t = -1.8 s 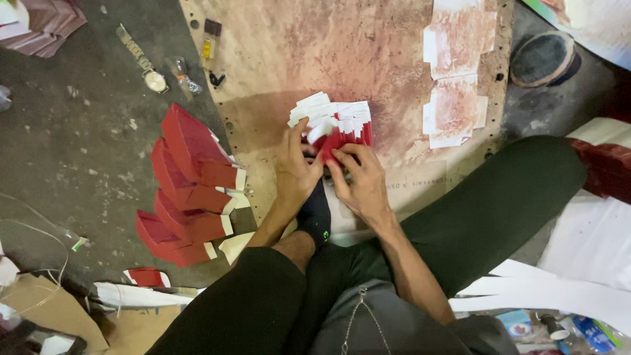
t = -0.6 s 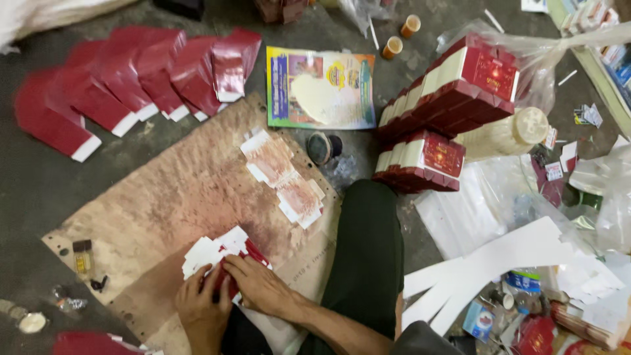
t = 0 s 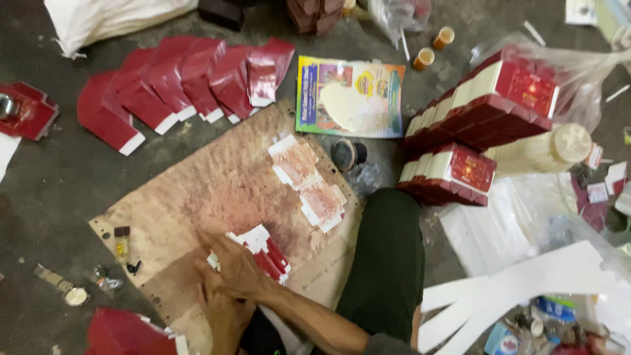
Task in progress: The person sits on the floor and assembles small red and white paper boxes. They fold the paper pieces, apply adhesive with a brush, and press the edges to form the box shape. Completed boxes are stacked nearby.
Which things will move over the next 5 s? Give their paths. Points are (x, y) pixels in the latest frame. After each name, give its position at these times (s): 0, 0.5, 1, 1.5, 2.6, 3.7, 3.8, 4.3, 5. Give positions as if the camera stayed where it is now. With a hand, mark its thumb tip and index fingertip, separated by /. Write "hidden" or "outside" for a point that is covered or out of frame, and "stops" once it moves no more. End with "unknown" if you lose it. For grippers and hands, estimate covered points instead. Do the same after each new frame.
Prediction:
stack of red and white paper box blanks: (251, 256) (234, 254) (230, 266) (234, 242) (247, 264) (253, 253) (256, 245) (250, 259) (233, 251)
left hand: (252, 289)/(233, 268) (239, 277)/(211, 232) (231, 264)/(219, 236) (199, 260)/(198, 250) (256, 276)/(239, 241) (252, 265)/(241, 242) (248, 265)/(238, 246) (243, 265)/(238, 251) (230, 279)/(217, 258)
right hand: (206, 258)/(207, 231) (239, 274)/(252, 244) (240, 277)/(248, 241) (248, 266)/(240, 226) (283, 235)/(259, 220) (235, 323)/(232, 269) (241, 295)/(241, 253) (253, 248)/(248, 235) (267, 221)/(247, 212)

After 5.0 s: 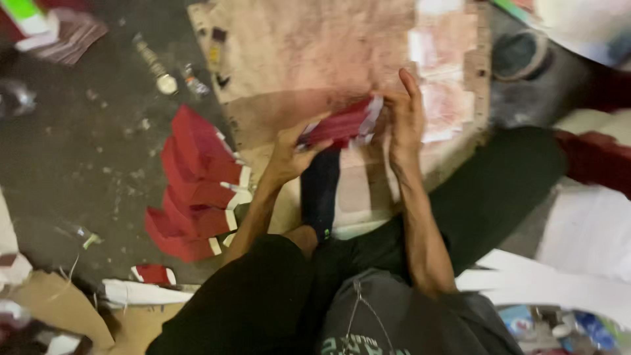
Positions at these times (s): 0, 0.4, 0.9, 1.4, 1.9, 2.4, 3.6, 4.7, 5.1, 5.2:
stack of red and white paper box blanks: (341, 125) (333, 129) (333, 143) (335, 124) (330, 110) (322, 117) (344, 121) (339, 138) (342, 129) (350, 135)
left hand: (326, 151)/(324, 123) (342, 159)/(304, 103) (323, 144)/(312, 123) (325, 140)/(312, 113) (327, 130)/(313, 105) (317, 119)/(307, 102) (334, 136)/(325, 115) (335, 125)/(336, 119) (336, 122)/(336, 113) (334, 124)/(335, 119)
right hand: (400, 114)/(380, 91) (370, 151)/(368, 96) (344, 145)/(378, 100) (335, 148)/(373, 101) (345, 140)/(382, 106) (333, 152)/(334, 127) (344, 145)/(367, 108) (351, 163)/(365, 124) (352, 146)/(378, 110) (350, 150)/(376, 115)

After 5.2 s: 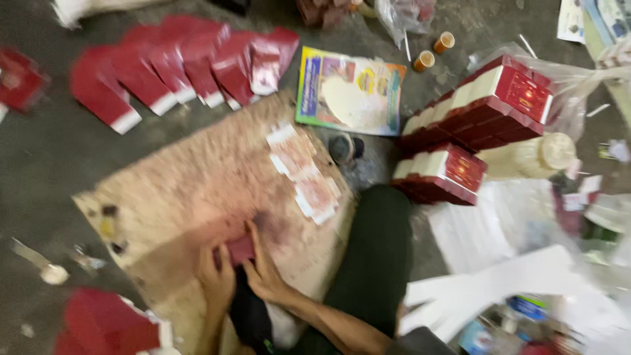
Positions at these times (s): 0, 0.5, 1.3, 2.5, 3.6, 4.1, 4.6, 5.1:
stack of red and white paper box blanks: (238, 248) (225, 263) (225, 264) (233, 269) (217, 236) (211, 228) (201, 216) (218, 204)
left hand: (219, 246)/(219, 241) (227, 262)/(220, 255) (230, 270)/(218, 253) (225, 270)/(226, 255) (212, 262)/(202, 244) (191, 262)/(189, 235) (197, 234)/(194, 212) (214, 209)/(211, 194)
right hand: (242, 260)/(250, 223) (238, 263)/(224, 243) (253, 266)/(231, 245) (231, 263)/(230, 241) (241, 220)/(239, 200) (230, 209)/(227, 179) (232, 225)/(228, 200) (214, 225)/(229, 181)

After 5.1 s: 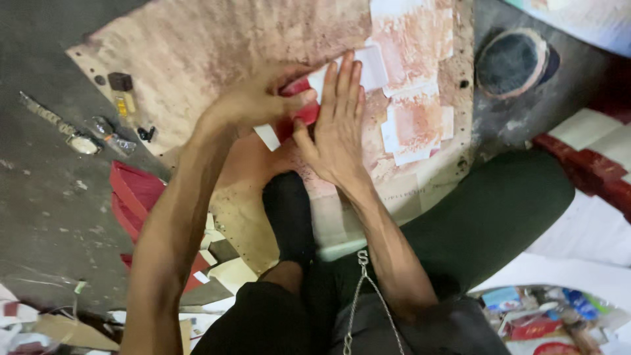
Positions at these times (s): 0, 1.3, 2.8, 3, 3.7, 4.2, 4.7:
round black brush with wooden handle: (515, 64) (515, 64) (355, 93) (369, 110) (438, 86) (333, 107) (389, 79)
left hand: (305, 104)/(308, 73) (313, 133)/(322, 105) (323, 119)/(284, 65) (326, 121)/(288, 66) (324, 124)/(288, 76) (317, 123)/(282, 70) (322, 123)/(291, 73)
right hand: (301, 123)/(338, 67) (334, 113)/(379, 61) (366, 99)/(379, 73) (359, 111)/(380, 74) (430, 104)/(448, 95) (317, 103)/(337, 65) (377, 74)/(392, 38)

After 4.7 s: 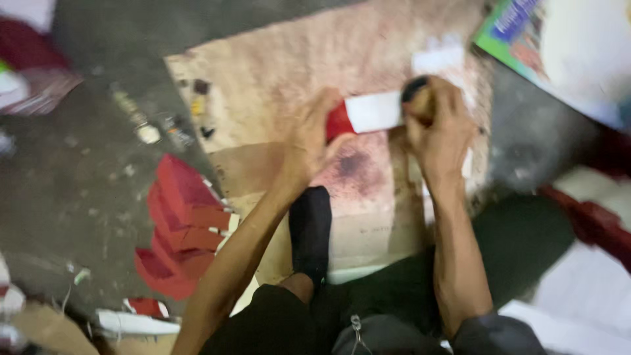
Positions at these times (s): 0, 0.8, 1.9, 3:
round black brush with wooden handle: (421, 100) (384, 117) (428, 81) (411, 106)
left hand: (354, 135)/(337, 88) (357, 130)/(337, 80) (334, 133)/(367, 110) (355, 125)/(347, 99)
right hand: (410, 97)/(428, 68) (376, 107)/(402, 79) (416, 103)/(447, 81) (407, 100)/(438, 81)

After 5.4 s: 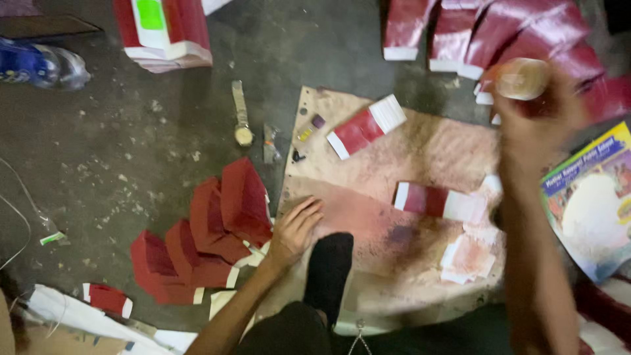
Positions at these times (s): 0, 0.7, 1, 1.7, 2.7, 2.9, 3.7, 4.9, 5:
stack of red and white paper box blanks: (439, 202) (439, 202) (439, 202) (439, 202) (437, 212) (441, 204) (348, 260) (378, 248) (377, 250)
orange paper cup: (523, 81) (297, 18) (298, 25) (300, 43) stops
left hand: (316, 222)/(319, 211) (312, 232)/(308, 206) (306, 245)/(299, 222) (329, 253)/(337, 218) (423, 218)/(442, 200) (424, 215)/(442, 195) (354, 264)/(359, 244) (367, 241)/(372, 229) (366, 239)/(371, 227)
right hand: (496, 98)/(533, 75) (290, 28)/(311, 11) (392, 107)/(429, 83) (415, 278)/(450, 245) (438, 278)/(455, 266) (420, 287)/(431, 294) (368, 278)/(366, 270) (378, 262)/(388, 270) (378, 268)/(388, 272)

